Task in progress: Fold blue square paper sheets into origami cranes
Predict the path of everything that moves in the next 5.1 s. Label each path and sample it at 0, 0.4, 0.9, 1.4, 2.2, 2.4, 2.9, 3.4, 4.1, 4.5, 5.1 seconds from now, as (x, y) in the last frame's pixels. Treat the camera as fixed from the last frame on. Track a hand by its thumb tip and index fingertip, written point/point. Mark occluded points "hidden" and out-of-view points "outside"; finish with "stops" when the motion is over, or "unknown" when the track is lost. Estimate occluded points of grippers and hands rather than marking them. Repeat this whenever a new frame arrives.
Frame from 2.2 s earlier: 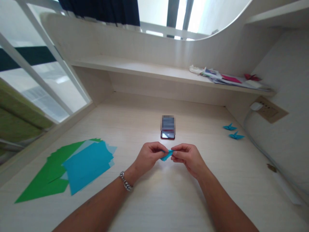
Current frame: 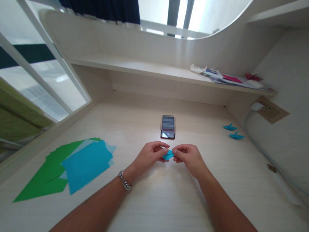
left hand: (169, 150)/(171, 148) (169, 151)/(170, 151) (171, 159)/(170, 145) (169, 155)/(170, 146) (168, 150)/(168, 147) (168, 150)/(167, 146) (166, 149)/(165, 143) (166, 149)/(164, 145) (166, 149)/(165, 146) (169, 154)/(169, 149) (166, 147)/(165, 144)
right hand: (172, 151)/(171, 152) (169, 153)/(168, 156) (170, 151)/(169, 154) (170, 150)/(169, 153) (168, 153)/(167, 153) (168, 153)/(167, 153) (170, 151)/(169, 154) (173, 148)/(171, 152) (172, 152)/(172, 156) (173, 157)/(171, 158) (171, 149)/(170, 150)

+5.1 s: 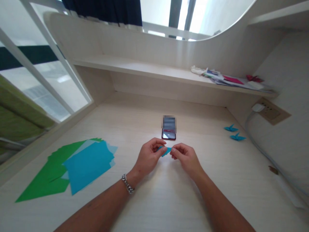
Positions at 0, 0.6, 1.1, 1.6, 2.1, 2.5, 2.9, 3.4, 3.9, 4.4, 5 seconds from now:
partly folded blue origami paper: (166, 151) (172, 160) (172, 157) (171, 155) (172, 156) (172, 155) (172, 153) (170, 147) (170, 149) stops
left hand: (168, 148)/(166, 145) (166, 158)/(168, 162) (174, 157)/(173, 160) (174, 155)/(172, 158) (174, 156)/(172, 162) (174, 157)/(172, 163) (173, 159)/(175, 152) (170, 149)/(172, 148) (170, 148)/(170, 151) (171, 150)/(169, 153) (168, 145)/(168, 149)
right hand: (172, 150)/(171, 151) (179, 153)/(179, 154) (177, 151)/(177, 155) (176, 147)/(176, 153) (173, 150)/(175, 155) (176, 146)/(175, 154) (177, 143)/(175, 153) (168, 154)/(173, 143) (173, 146)/(173, 150) (173, 148)/(173, 149) (174, 148)/(172, 146)

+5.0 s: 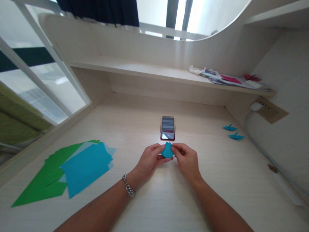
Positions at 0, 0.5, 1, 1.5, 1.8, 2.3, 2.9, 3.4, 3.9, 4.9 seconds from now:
left hand: (166, 146)/(167, 150) (166, 146)/(166, 151) (170, 154)/(169, 149) (171, 156)/(169, 152) (169, 153)/(169, 151) (169, 153)/(171, 150) (170, 154)/(168, 139) (170, 161)/(171, 143) (170, 158)/(170, 140) (167, 149)/(170, 153)
right hand: (173, 149)/(171, 146) (169, 154)/(169, 150) (171, 153)/(168, 152) (172, 155)/(170, 151) (173, 154)/(171, 149) (174, 147)/(171, 151) (171, 149)/(171, 153) (172, 148)/(168, 152) (175, 145)/(170, 150) (172, 149)/(173, 146)

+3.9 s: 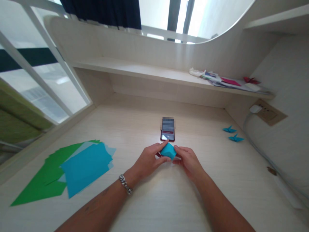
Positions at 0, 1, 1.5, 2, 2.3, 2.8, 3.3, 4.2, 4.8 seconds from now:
partly folded blue origami paper: (168, 151) (168, 150) (169, 155) (166, 157) (164, 154) (164, 155) (164, 155) stops
left hand: (170, 159)/(170, 141) (167, 149)/(170, 154) (169, 149)/(172, 149) (166, 151)/(170, 147) (167, 150)/(168, 147) (167, 151)/(168, 150) (168, 151)/(170, 149) (168, 151)/(171, 147) (168, 152)/(173, 150)
right hand: (174, 146)/(170, 151) (172, 150)/(173, 147) (170, 152)/(170, 153) (170, 154)/(168, 152) (171, 150)/(168, 152) (168, 153)/(167, 150) (169, 153)/(167, 149) stops

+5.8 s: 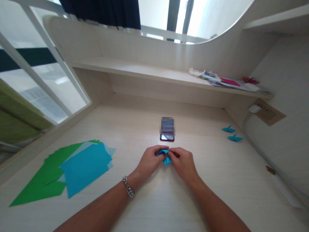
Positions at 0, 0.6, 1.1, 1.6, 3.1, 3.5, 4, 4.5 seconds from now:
left hand: (168, 155)/(170, 148) (169, 158)/(171, 161) (169, 163)/(170, 167) (167, 154)/(170, 148) (168, 148)/(172, 149) stops

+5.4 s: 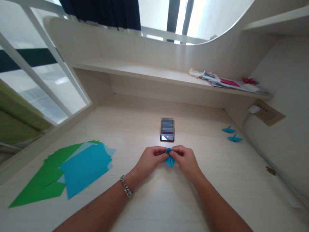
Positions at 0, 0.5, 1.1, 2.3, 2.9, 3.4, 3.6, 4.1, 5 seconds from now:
left hand: (171, 155)/(172, 151) (170, 158)/(171, 150) (169, 153)/(172, 152) (172, 158)/(172, 159) (173, 158)/(173, 161) (173, 160)/(173, 162) (173, 158)/(175, 158) (169, 152)/(171, 149) (173, 166)/(171, 146)
right hand: (170, 153)/(169, 151) (170, 153)/(168, 150) (169, 153)/(168, 152) (169, 153)/(168, 151) (175, 146)/(171, 148) (173, 150)/(171, 152) (175, 148)/(173, 151) (169, 153)/(169, 151) (170, 151)/(172, 149)

